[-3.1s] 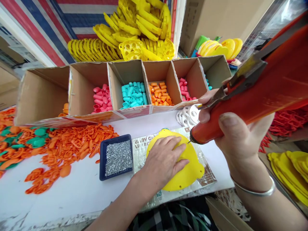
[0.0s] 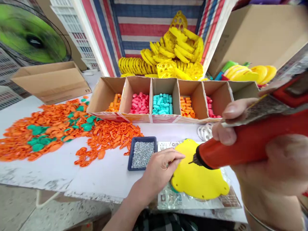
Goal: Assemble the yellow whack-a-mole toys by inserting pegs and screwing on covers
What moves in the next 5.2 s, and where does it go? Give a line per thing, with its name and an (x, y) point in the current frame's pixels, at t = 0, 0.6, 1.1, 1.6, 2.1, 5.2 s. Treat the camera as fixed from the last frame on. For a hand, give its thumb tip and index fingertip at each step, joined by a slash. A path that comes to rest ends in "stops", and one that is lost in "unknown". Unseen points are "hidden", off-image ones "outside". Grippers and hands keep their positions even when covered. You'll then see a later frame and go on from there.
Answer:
orange electric screwdriver: (260, 136) (260, 135) (250, 138) (244, 137) (210, 120) (252, 139)
left hand: (179, 160)/(187, 159) (185, 166)/(193, 153) (187, 167)/(189, 154) (183, 165)/(183, 166) (215, 198)/(207, 171) (180, 162)/(179, 157)
right hand: (270, 129)/(260, 104) (260, 141)/(250, 137) (287, 127)/(251, 127) (269, 134)/(250, 119) (202, 122)/(202, 124) unknown

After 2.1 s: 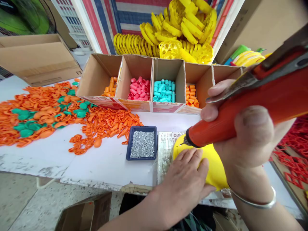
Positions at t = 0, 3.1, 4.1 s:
yellow toy with back cover: (202, 160) (208, 165) (208, 165)
left hand: (218, 190)/(210, 163) (183, 154)/(183, 149) (194, 160)/(193, 152)

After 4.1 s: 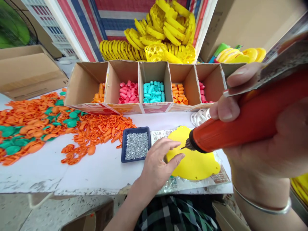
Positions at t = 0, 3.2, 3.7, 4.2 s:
left hand: (183, 154)/(181, 146) (179, 161)/(183, 160) (193, 165)/(201, 151) (194, 166)/(200, 149)

